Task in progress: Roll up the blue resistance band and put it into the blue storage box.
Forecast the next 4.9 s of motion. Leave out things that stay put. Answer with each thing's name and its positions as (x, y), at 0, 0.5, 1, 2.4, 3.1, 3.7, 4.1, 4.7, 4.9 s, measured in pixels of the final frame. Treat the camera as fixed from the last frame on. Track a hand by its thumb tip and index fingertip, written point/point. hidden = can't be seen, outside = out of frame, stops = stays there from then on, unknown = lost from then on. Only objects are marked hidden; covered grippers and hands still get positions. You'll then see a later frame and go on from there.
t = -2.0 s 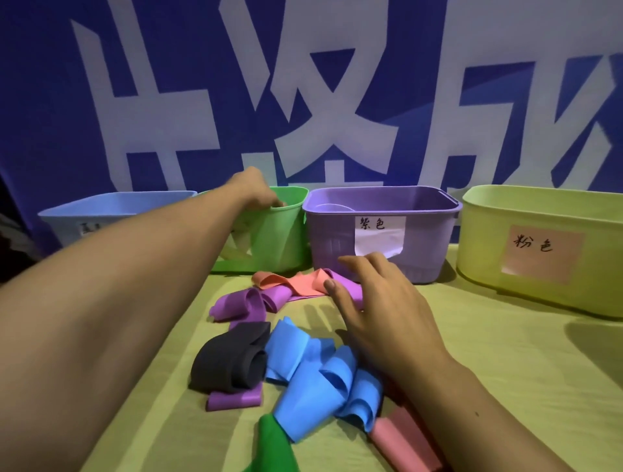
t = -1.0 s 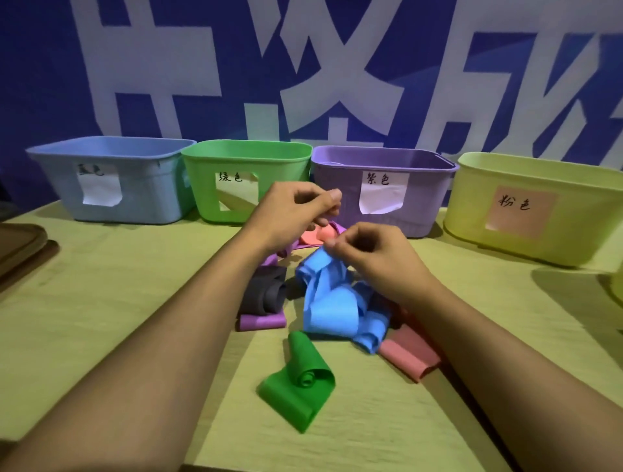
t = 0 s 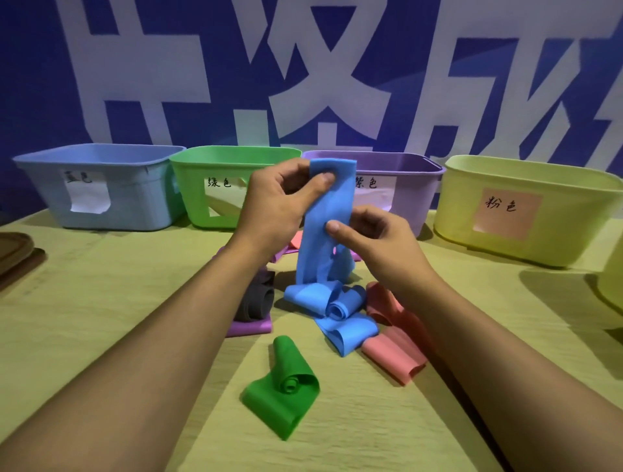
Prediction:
blue resistance band: (325, 229) (331, 157) (323, 137) (367, 237) (362, 259) stops
left hand: (327, 181)/(333, 171) (327, 48)/(330, 41) outside (371, 123)/(364, 114) (363, 208)/(366, 196) (366, 201)/(368, 200) (362, 205)/(364, 199) (359, 212)/(362, 200) (359, 215)/(365, 202)
right hand: (332, 226)/(332, 221) (326, 231)/(346, 246) (321, 232)/(344, 256) (387, 288)/(420, 304) (384, 187)/(375, 200) (380, 199)/(374, 202) (376, 205)/(372, 205) (371, 203)/(362, 219) (379, 195)/(362, 214)

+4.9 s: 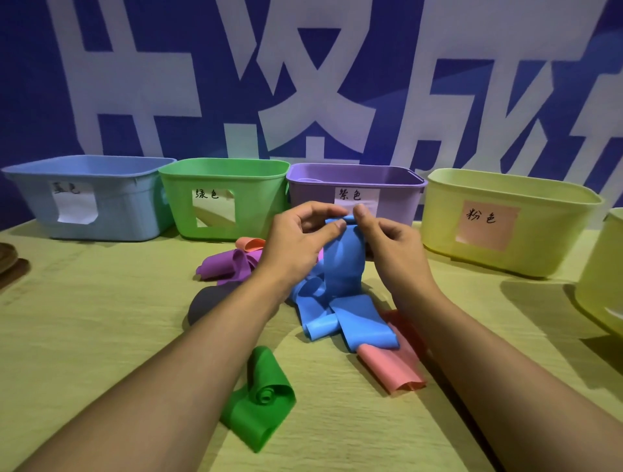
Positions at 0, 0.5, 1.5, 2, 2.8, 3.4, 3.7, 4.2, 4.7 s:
left hand: (341, 226)/(346, 213) (340, 213)/(343, 215) (345, 233)/(343, 221) (347, 210)/(341, 235) (344, 233)/(342, 223) (341, 213)/(343, 233) (343, 212)/(342, 232) (335, 207)/(337, 226) (340, 225)/(339, 216)
right hand: (359, 207)/(344, 225) (353, 220)/(346, 228) (353, 219)/(349, 230) (350, 224)/(351, 224) (358, 213)/(348, 234) (349, 226)/(345, 224) (342, 228)/(342, 230) (344, 232)/(340, 244) (349, 229)/(340, 231)

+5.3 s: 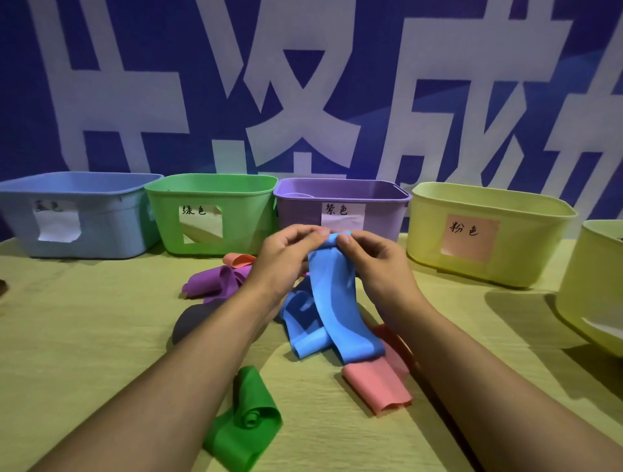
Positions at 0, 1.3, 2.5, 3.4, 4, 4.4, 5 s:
blue resistance band: (335, 294) (341, 288) (339, 281) (336, 273) (337, 271) (340, 269) (337, 259)
left hand: (333, 233)/(331, 237) (326, 230)/(332, 246) (327, 243)/(329, 234) (332, 228)/(329, 257) (330, 238)/(335, 247) (336, 248)/(337, 248) (334, 250)/(336, 243)
right hand: (341, 238)/(331, 237) (337, 240)/(331, 245) (335, 241)/(332, 246) (339, 244)/(336, 233) (338, 234)/(337, 228) (340, 231)/(337, 256) (341, 237)/(336, 238)

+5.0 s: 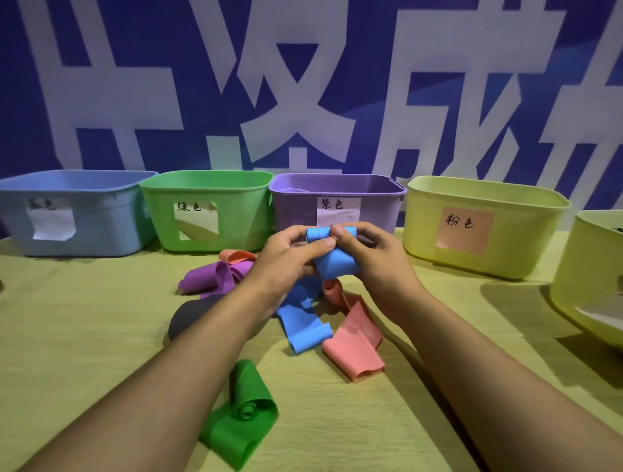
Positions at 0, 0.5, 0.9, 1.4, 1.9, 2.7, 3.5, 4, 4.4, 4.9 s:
blue resistance band: (333, 253) (326, 253) (330, 250) (327, 243) (330, 243) (321, 238) (290, 209) (130, 156) (118, 172) hidden
left hand: (330, 243)/(331, 237) (328, 214)/(332, 241) (328, 233)/(329, 246) (335, 252)/(328, 241) (324, 224)/(327, 243) (320, 236)/(319, 230) (289, 207)/(291, 216) (131, 144)/(128, 165) (125, 173)/(108, 179) (188, 142)/(190, 156)
right hand: (336, 231)/(331, 232) (328, 236)/(324, 226) (343, 217)/(331, 248) (337, 225)/(332, 247) (333, 232)/(329, 236) (333, 233)/(328, 236) (302, 238)/(315, 214) (265, 268)/(281, 243) (267, 269)/(282, 248) (289, 250)/(301, 240)

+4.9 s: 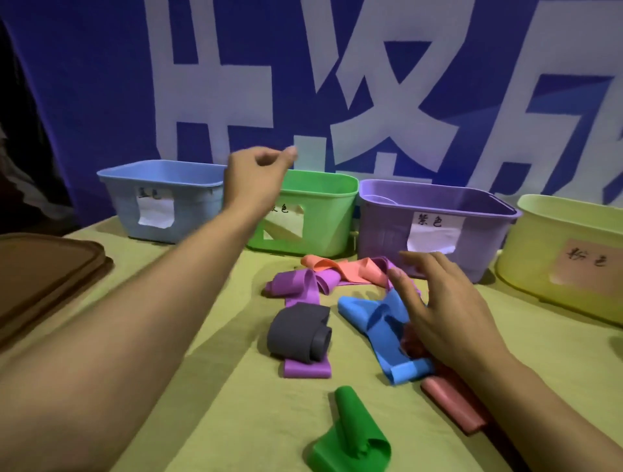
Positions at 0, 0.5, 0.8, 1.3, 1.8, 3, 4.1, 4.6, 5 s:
blue resistance band: (383, 331) (383, 331) (388, 327) (405, 345) (398, 308) (417, 262) (414, 270) (404, 288) (411, 315)
left hand: (294, 146)/(292, 159) (412, 303)/(391, 297) (379, 301)/(388, 297) (449, 376)/(421, 331) (423, 298)/(415, 297) (440, 204)/(438, 202) (431, 132)/(430, 108) (404, 205)/(408, 182) (423, 254)/(434, 237)
right hand: (392, 271)/(398, 258) (399, 297)/(401, 299) (412, 317)/(409, 298) (436, 304)/(417, 298) (448, 273)/(427, 268) (416, 269)/(410, 264) (411, 328)/(390, 323) (409, 285)/(417, 292) (455, 246)/(437, 241)

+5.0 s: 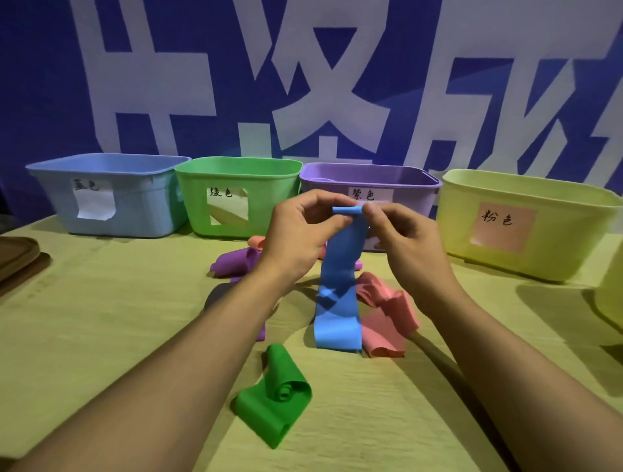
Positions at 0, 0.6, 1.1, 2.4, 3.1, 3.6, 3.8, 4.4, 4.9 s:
left hand: (347, 221)/(352, 203) (348, 235)/(350, 219) (348, 221)/(348, 219) (348, 220)/(349, 230) (354, 239)/(354, 223) (358, 238)/(358, 227) (352, 237)/(356, 229) (355, 241)/(357, 229) (346, 211)/(352, 228)
right hand: (371, 210)/(358, 208) (362, 224)/(361, 216) (360, 221)/(357, 217) (355, 234)/(357, 226) (363, 219)/(357, 237) (368, 219)/(366, 221) (369, 219)/(367, 216) (363, 224)/(367, 213) (357, 234)/(361, 220)

